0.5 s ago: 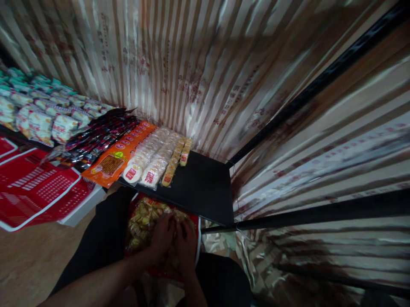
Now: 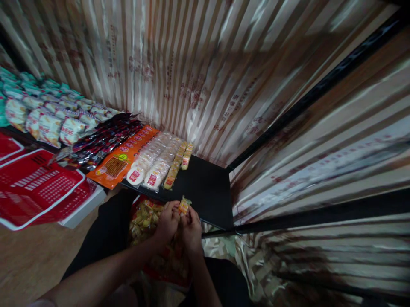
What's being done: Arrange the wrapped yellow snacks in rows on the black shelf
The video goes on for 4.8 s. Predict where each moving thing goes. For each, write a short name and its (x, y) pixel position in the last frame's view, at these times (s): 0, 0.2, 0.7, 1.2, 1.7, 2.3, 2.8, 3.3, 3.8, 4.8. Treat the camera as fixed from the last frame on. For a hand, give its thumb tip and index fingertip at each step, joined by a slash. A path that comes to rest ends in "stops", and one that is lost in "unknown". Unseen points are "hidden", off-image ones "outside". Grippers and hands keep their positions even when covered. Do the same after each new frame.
yellow wrapped snack: (184, 206) (188, 194) (189, 175) (186, 165) stops
yellow wrapped snack: hidden hidden hidden hidden hidden hidden hidden hidden (167, 220) (186, 194)
left hand: (175, 209)/(180, 205) (180, 204)/(185, 197) (186, 190)/(186, 181) (186, 178)/(185, 173) (185, 178)/(187, 172) (182, 195)/(187, 191) (156, 232)/(160, 225) (157, 228)/(160, 220) (160, 214)/(163, 220) (176, 212)/(177, 207)
right hand: (184, 214)/(186, 205) (186, 202)/(189, 195) (189, 180)/(191, 176) (186, 168)/(188, 165) (185, 167)/(188, 164) (189, 186)/(188, 181) (166, 230)/(164, 220) unknown

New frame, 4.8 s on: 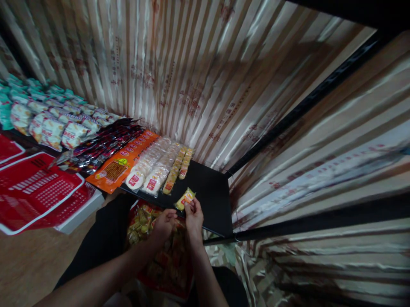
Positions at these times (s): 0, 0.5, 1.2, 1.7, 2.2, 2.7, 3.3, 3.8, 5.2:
yellow wrapped snack: (185, 200) (184, 180) (183, 175) stops
yellow wrapped snack: hidden hidden hidden hidden hidden hidden hidden (161, 217) (181, 180)
left hand: (175, 218)/(176, 213) (178, 200)/(183, 190) (180, 195)/(183, 183) (175, 218)/(182, 215) (143, 225)/(147, 214) (148, 220)/(151, 222) (151, 225)/(155, 221) (158, 214)/(160, 211) (175, 200)/(179, 189)
right hand: (186, 203)/(190, 197) (186, 183)/(188, 178) (183, 179)/(187, 174) (184, 200)/(183, 194) (156, 230)/(152, 220) (153, 228)/(149, 218) (155, 231)/(152, 218) (161, 219)/(162, 214) (181, 182)/(185, 178)

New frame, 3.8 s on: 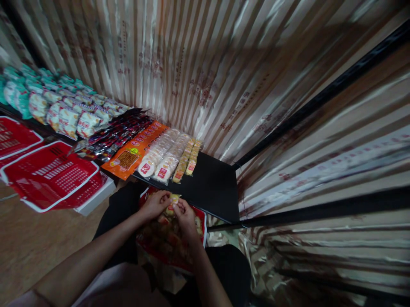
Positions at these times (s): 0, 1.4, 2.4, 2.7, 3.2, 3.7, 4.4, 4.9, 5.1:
yellow wrapped snack: (172, 203) (189, 171) stops
left hand: (170, 200)/(171, 198) (185, 188)/(188, 178) (182, 206)/(187, 202) (168, 215)/(171, 210) (158, 219)/(163, 217) (161, 219)/(161, 220) (157, 227)/(163, 222) (159, 224)/(162, 223) (165, 218)/(168, 214)
right hand: (173, 205)/(173, 200) (191, 172)/(194, 168) (192, 181)/(193, 177) (174, 209)/(169, 207) (167, 233)/(161, 227) (172, 229)/(169, 219) (175, 229)/(168, 228) (173, 227)/(167, 224) (177, 221)/(174, 220)

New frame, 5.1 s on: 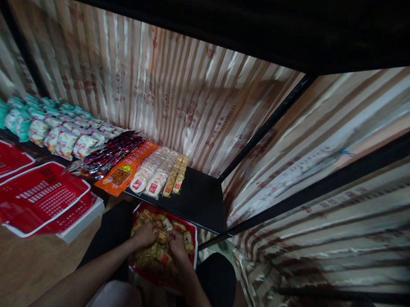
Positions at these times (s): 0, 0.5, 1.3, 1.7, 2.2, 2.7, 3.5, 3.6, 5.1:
yellow wrapped snack: (163, 236) (169, 219) (174, 210) (178, 198) (177, 191) stops
left hand: (155, 232)/(159, 229) (167, 215)/(170, 208) (170, 208)/(170, 204) (174, 202)/(174, 191) (169, 203)/(174, 195) (168, 201)/(172, 191) (160, 232)/(166, 228) (161, 232)/(167, 227) (167, 229)/(170, 232)
right hand: (168, 236)/(165, 235) (176, 218)/(173, 216) (178, 212)/(184, 200) (179, 203)/(181, 197) (178, 192)/(179, 189) (178, 191)/(180, 187) (172, 225)/(168, 221) (172, 224)/(169, 220) (169, 230)/(168, 217)

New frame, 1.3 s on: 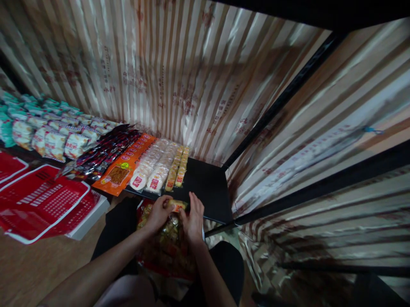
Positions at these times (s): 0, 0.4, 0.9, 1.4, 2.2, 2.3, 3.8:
yellow wrapped snack: (177, 206) (181, 193) (179, 185) stops
left hand: (173, 205)/(173, 200) (176, 198)/(176, 187) (172, 199)/(176, 190) (171, 196)/(174, 186) (165, 227)/(172, 222) (166, 227)/(172, 221) (172, 225)/(175, 228)
right hand: (182, 208)/(188, 195) (182, 198)/(184, 191) (181, 186)/(181, 182) (180, 185)/(182, 181) (177, 219)/(173, 214) (177, 218)/(173, 213) (174, 226)/(172, 213)

